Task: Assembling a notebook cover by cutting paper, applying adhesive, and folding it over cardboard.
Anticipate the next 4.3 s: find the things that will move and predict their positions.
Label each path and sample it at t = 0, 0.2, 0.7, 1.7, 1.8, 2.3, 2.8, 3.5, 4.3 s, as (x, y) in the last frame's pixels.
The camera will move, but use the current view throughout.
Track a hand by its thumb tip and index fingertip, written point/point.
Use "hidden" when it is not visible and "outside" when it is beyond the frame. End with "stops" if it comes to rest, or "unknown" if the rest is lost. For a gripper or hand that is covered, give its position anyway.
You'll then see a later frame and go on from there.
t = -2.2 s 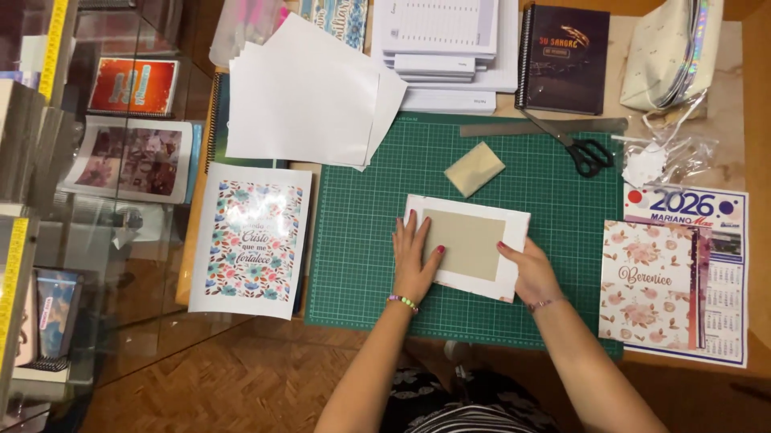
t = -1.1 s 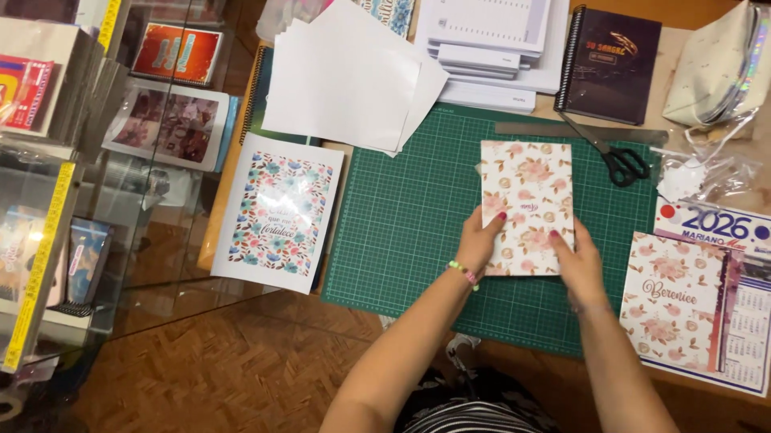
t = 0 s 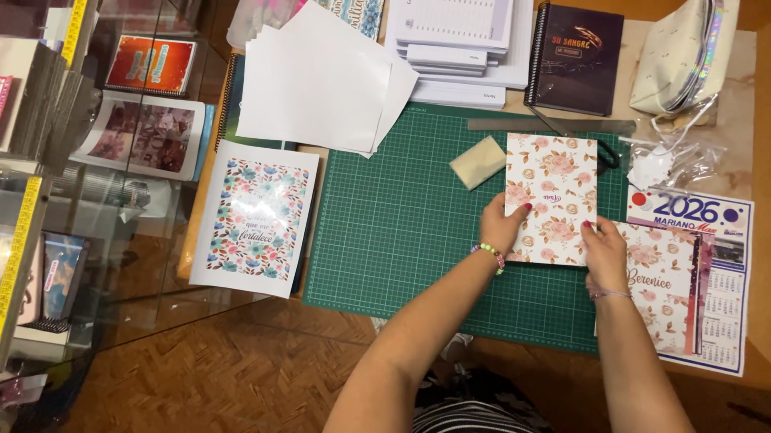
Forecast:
pink floral cover board with small logo: (551, 200) (551, 200) (554, 210) (615, 249) (618, 252) (629, 266) (639, 267) (661, 272) (640, 240)
pink floral "Berenice" cover board: (649, 286) (649, 286) (649, 286) (649, 286) (649, 286) (649, 286) (649, 285) (649, 284) (541, 193)
left hand: (534, 208)/(522, 199) (532, 209)/(521, 199) (538, 224)/(526, 204) (584, 248)/(583, 248) (586, 252)/(586, 251) (601, 269)/(590, 269) (605, 271)/(599, 260) (603, 284)/(593, 278) (486, 198)/(491, 189)
right hand: (585, 222)/(587, 215) (585, 222)/(587, 216) (587, 230)/(596, 217) (654, 269)/(665, 255) (659, 273)/(668, 259) (654, 276)/(674, 270) (676, 280)/(681, 276) (710, 293)/(716, 289) (676, 259)/(682, 252)

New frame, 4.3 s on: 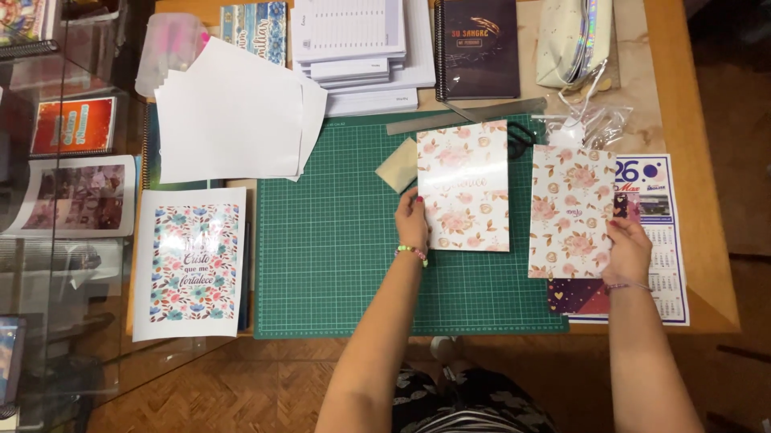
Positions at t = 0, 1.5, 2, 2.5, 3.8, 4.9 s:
pink floral cover board with small logo: (572, 213) (525, 193) hidden hidden hidden hidden
pink floral "Berenice" cover board: (464, 186) (482, 180) (515, 210) (587, 248) stops
left hand: (419, 200)/(422, 190) (442, 178)/(439, 170) (485, 220)/(470, 185) (561, 278)/(549, 232) (390, 257)/(394, 227) (273, 265)/(253, 239)
right hand: (607, 226)/(611, 217) (557, 171)/(557, 177) (538, 199)/(556, 182) (612, 238)/(637, 211) (421, 243)/(418, 214) (286, 257)/(276, 233)

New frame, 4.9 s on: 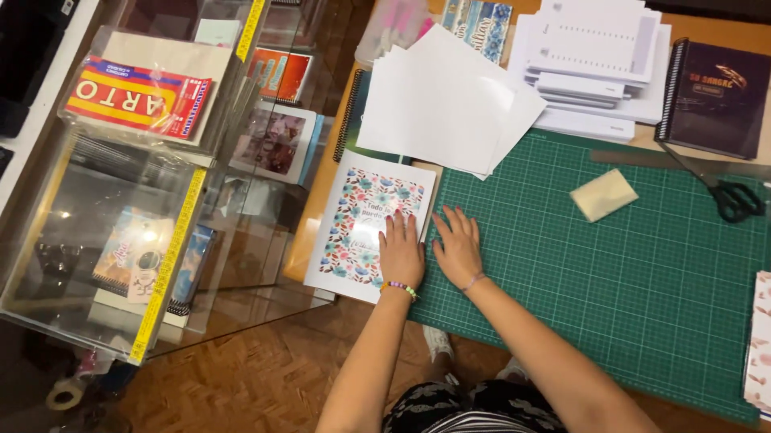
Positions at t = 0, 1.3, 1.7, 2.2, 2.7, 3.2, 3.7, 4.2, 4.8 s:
glossy floral printed sheet with "Cristo" text: (371, 229) (454, 226) (455, 230) (497, 224) (555, 210) (496, 238) (495, 240) (502, 239) (523, 247)
beige rectangular squeegee pad: (604, 195) (604, 195) (604, 195) (604, 195) (604, 195) (589, 187) (679, 164) (617, 152) (620, 149)
left hand: (422, 246)/(412, 217) (428, 228)/(415, 200) (408, 230)/(407, 207) (444, 233)/(440, 207) (538, 271)/(525, 233) (457, 276)/(446, 256) (452, 280)/(450, 265) (457, 283)/(454, 268) (473, 292)/(464, 301)
right hand: (435, 242)/(433, 216) (494, 195)/(494, 191) (493, 196)/(491, 194) (534, 229)/(538, 213) (540, 223)/(549, 197) (567, 219)/(602, 180) (644, 169)/(697, 167) (586, 162)/(629, 157) (478, 289)/(477, 283)

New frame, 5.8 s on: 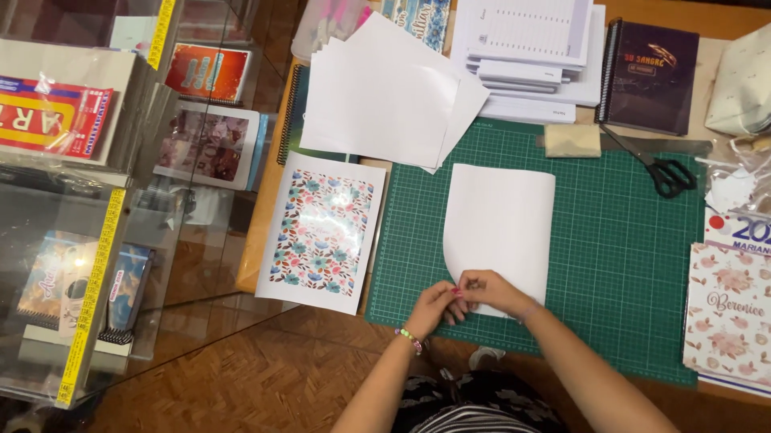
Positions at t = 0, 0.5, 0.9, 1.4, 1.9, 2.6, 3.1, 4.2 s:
left hand: (456, 290)/(461, 296) (464, 290)/(467, 293) (460, 289)/(467, 296) (459, 288)/(469, 298) (465, 289)/(469, 297) (461, 287)/(468, 299) (465, 291)/(474, 298) (437, 285)/(446, 265)
right hand: (458, 295)/(459, 297) (467, 290)/(469, 291) (464, 298)/(465, 296) (465, 294)/(466, 293) (466, 288)/(465, 291) (464, 291)/(466, 293) (467, 292)/(468, 291) (521, 256)/(515, 250)

